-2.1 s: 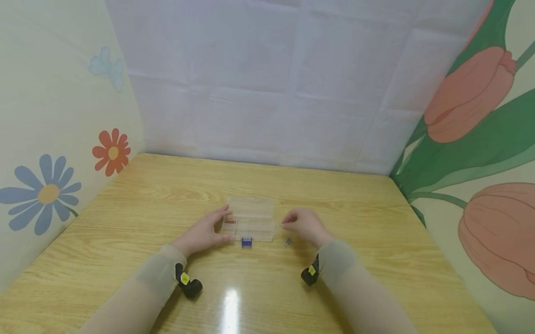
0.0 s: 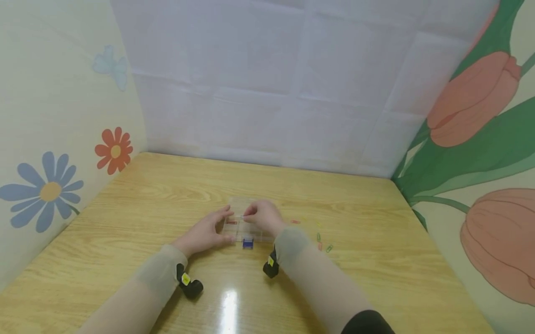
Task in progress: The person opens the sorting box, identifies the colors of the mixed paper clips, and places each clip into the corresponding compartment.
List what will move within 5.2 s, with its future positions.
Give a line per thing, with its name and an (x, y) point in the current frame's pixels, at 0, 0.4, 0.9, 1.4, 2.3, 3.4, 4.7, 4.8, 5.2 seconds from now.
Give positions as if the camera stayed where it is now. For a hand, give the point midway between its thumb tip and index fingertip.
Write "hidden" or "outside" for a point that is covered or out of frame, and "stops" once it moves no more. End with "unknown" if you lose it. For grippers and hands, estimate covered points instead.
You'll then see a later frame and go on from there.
right hand: (234, 219) (233, 219) (233, 219) (234, 219) (249, 216) (280, 230) (281, 244) (282, 243) (283, 236)

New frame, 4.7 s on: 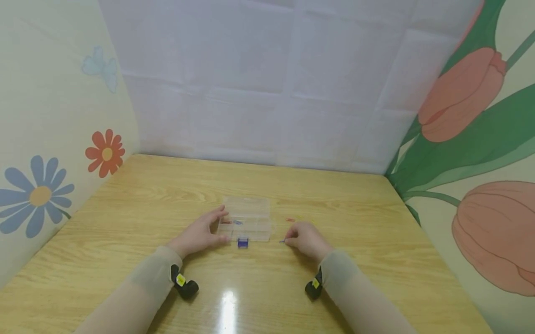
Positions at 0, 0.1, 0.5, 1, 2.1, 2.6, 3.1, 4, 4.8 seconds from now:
blue paper clip: (283, 241) (284, 240) (285, 233) (284, 228) (276, 222) (267, 219) (258, 216) (247, 214) (239, 217)
right hand: (277, 242) (277, 241) (278, 235) (278, 229) (269, 222) (259, 219) (250, 217) (239, 215) (232, 218)

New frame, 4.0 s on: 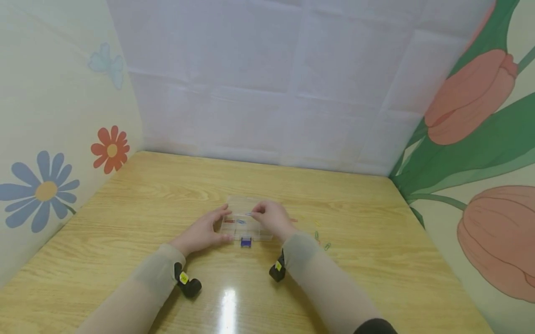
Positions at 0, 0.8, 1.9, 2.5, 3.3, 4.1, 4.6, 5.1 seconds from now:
blue paper clip: (250, 213) (242, 217) (243, 222) stops
right hand: (242, 214) (235, 217) (233, 215) (243, 214) (269, 208) (283, 217) (283, 219) (284, 222)

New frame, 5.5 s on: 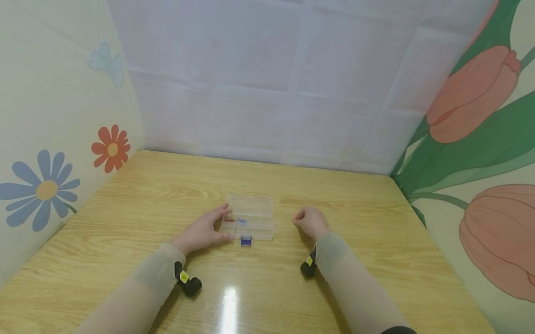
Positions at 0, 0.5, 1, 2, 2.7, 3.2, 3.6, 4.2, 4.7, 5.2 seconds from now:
pink paper clip: (294, 222) (293, 223) (291, 223) (270, 213) (255, 216) (251, 218) (253, 222) stops
right hand: (286, 222) (284, 223) (282, 224) (261, 213) (246, 215) (242, 216) (243, 217) (250, 214) (270, 213) (291, 213)

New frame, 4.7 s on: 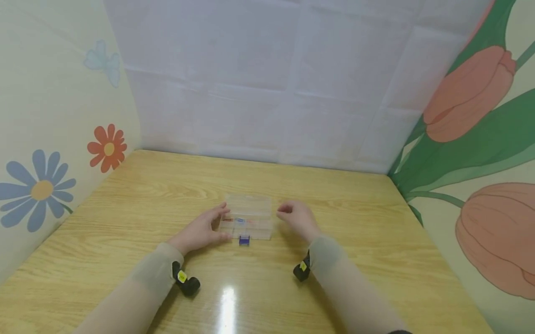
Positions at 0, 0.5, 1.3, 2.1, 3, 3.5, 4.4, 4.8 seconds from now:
pink paper clip: (317, 243) (317, 243) (317, 243) (316, 245) (300, 232) (286, 224) (263, 215) (256, 215)
right hand: (268, 212) (289, 212) (307, 230) (305, 241) (291, 234) (277, 225) (253, 214) (246, 214)

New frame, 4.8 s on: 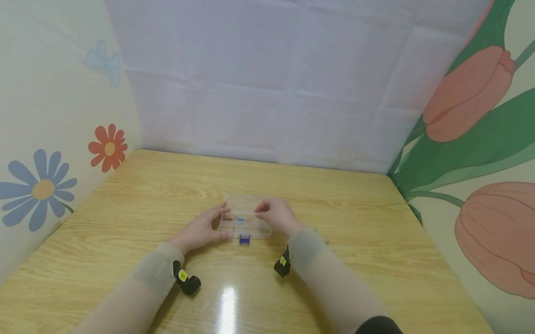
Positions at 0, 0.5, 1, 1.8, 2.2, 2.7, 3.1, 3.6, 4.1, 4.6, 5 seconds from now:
right hand: (246, 214) (241, 215) (241, 217) (249, 215) (262, 213) (279, 212) (294, 211) (306, 214) (306, 219) stops

